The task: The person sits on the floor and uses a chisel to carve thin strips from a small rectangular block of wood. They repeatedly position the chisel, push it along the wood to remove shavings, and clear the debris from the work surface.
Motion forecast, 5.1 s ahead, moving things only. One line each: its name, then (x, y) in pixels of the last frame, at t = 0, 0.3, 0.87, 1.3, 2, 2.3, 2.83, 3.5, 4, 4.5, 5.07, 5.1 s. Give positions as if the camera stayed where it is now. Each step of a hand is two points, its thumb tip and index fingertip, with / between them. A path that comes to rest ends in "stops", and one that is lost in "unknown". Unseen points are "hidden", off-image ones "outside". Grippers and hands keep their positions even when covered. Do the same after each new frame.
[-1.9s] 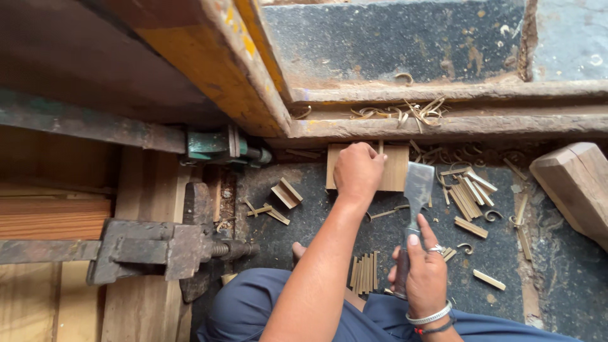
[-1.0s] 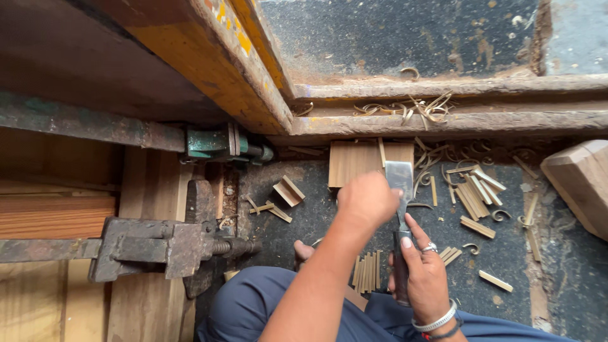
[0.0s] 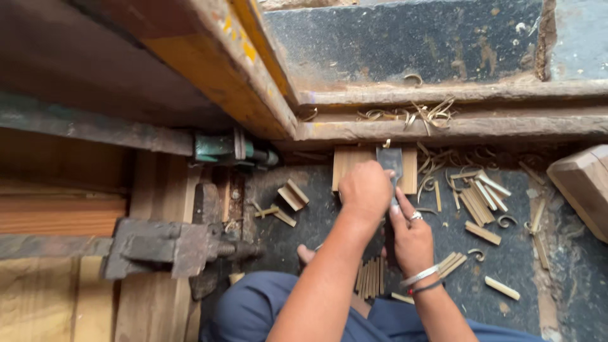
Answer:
wide chisel with dark handle: (392, 201) (440, 217) (426, 222) (399, 239) (399, 213) (410, 223) (403, 243) (402, 216) (463, 236) (470, 254) stops
thin wooden strip: (387, 154) (387, 151) (391, 158) (390, 161) (390, 161) (390, 161) (390, 161) hidden hidden (468, 149) (424, 218) (425, 220)
left hand: (392, 172)/(377, 180) (395, 153)/(378, 157) (391, 154)/(383, 163) (408, 217)/(389, 223) (412, 189)/(397, 200) (427, 204)/(409, 217) (415, 214)/(400, 227) (415, 192)/(399, 204) (409, 163)/(391, 160) (458, 184)/(452, 169) (426, 231)/(426, 218) (427, 233)/(428, 221)
right hand: (394, 206)/(393, 188) (440, 227)/(447, 205) (426, 234)/(432, 212) (399, 251)/(400, 230) (405, 226)/(407, 214) (413, 238)/(408, 224) (407, 253)/(403, 239) (403, 225)/(404, 209) (465, 252)/(472, 228) (462, 256)/(477, 237) (452, 257)/(478, 235) (453, 259)/(479, 238)

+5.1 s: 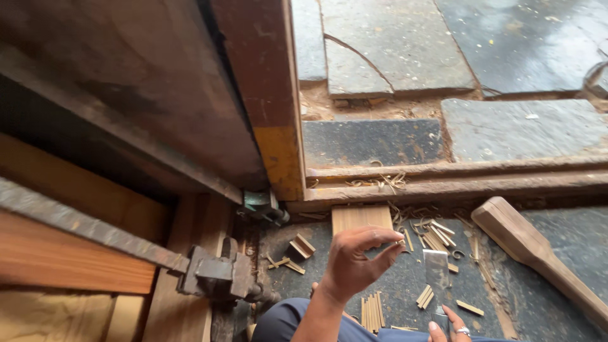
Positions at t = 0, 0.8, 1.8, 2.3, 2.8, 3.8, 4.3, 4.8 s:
wide chisel with dark handle: (439, 307) (416, 283) (395, 290) (393, 289) (378, 267) (397, 292) (383, 301) (384, 294)
thin wooden strip: (399, 243) (370, 215) (363, 223) stops
left hand: (402, 248)/(401, 240) (369, 223)/(366, 220) (361, 225)/(357, 229) (388, 260)/(373, 271) (374, 243)/(367, 253) (372, 229)/(363, 245) (381, 270)/(365, 277) (382, 264)/(370, 273)
right hand: (426, 310)/(441, 290) (408, 290)/(415, 279) (392, 302)/(396, 290) (397, 299)/(396, 286) (381, 277)/(378, 263) (398, 305)/(401, 285) (385, 314)/(387, 298) (387, 309)/(385, 291)

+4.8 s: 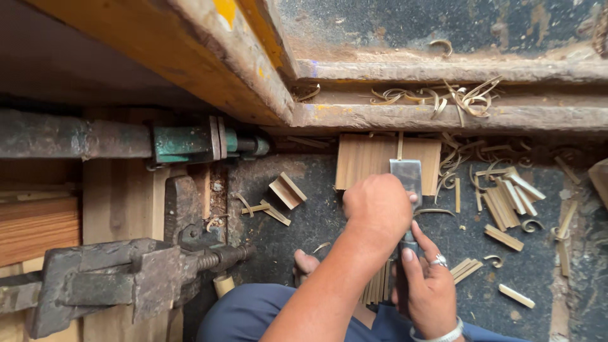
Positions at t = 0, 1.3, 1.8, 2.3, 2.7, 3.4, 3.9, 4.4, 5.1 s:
wide chisel with dark handle: (407, 233) outside hidden hidden hidden outside outside (561, 334) (470, 207)
bunch of thin wooden strips: (465, 270) (465, 270) (438, 260) (420, 255) (398, 257) hidden hidden hidden hidden
left hand: (414, 196)/(394, 202) (435, 225)/(423, 210) (419, 234)/(397, 228) (406, 231)/(386, 226) (386, 227)/(356, 201) (449, 217)/(450, 204) (454, 198)/(471, 187) (486, 196)/(488, 191) (397, 137)/(383, 133)
right hand: (407, 254)/(410, 226) outside outside unknown

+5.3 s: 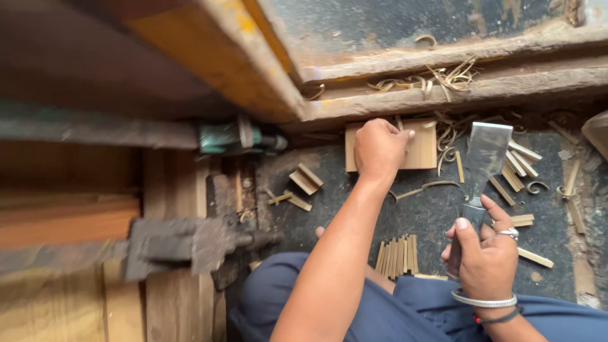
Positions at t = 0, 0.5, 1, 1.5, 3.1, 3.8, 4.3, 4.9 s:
wide chisel with dark handle: (473, 203) (458, 208) (422, 223) (417, 195) (423, 208) (451, 194) (470, 185) (433, 207)
left hand: (413, 135)/(398, 140) (424, 146)/(409, 174) (429, 197)/(409, 212) (428, 164)/(413, 177) (434, 184)/(416, 194) (420, 132)/(411, 126) (413, 131)/(395, 133) (408, 139)/(396, 164)
right hand: (461, 222)/(480, 196) (455, 228)/(462, 201) (423, 237)/(423, 210) (420, 203)/(423, 179) (423, 226)/(424, 205) unknown

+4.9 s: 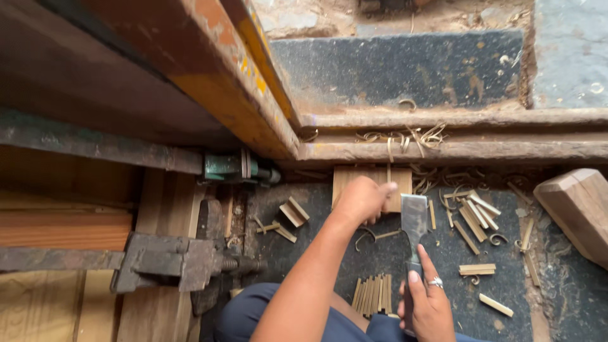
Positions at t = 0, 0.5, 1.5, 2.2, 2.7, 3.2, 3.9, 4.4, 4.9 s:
wide chisel with dark handle: (414, 258) (394, 255) (396, 223) (421, 251) (427, 253) (433, 256) (403, 266) (398, 237) (448, 242)
left hand: (394, 189)/(382, 212) (402, 237)/(386, 245) (406, 199)/(392, 203) (401, 186)/(383, 189) (398, 180)/(385, 188) (397, 182)/(381, 192) (399, 224)/(383, 236) (401, 198)/(387, 209) (405, 186)/(381, 179)
right hand: (410, 273)/(420, 248) (392, 268)/(397, 246) (395, 227)/(398, 208) (418, 265)/(429, 243) (422, 265)/(437, 245) (427, 271)/(442, 252) (399, 282)/(406, 259) (395, 251)/(403, 229) (445, 254)/(450, 231)

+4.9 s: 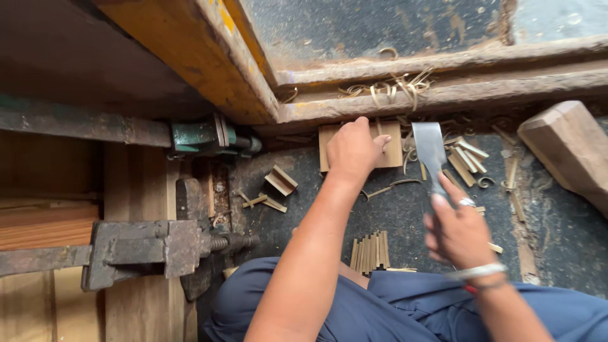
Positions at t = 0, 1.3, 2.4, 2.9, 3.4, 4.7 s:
wide chisel with dark handle: (437, 188) (505, 206) (419, 200) (410, 212) (393, 220) (396, 219)
thin wooden strip: (379, 128) (448, 201) hidden hidden hidden hidden
thin wooden strip: (454, 184) (454, 184) (376, 133) stops
left hand: (390, 138)/(366, 134) (424, 190)/(411, 193) (381, 136)/(373, 142) (394, 161)/(375, 176) (398, 192)/(381, 206) (401, 191)/(387, 208)
right hand: (436, 200)/(437, 178) (512, 213)/(509, 193) (423, 215)/(425, 191) (411, 225)/(413, 201) (396, 235)/(393, 212) (397, 231)/(396, 212)

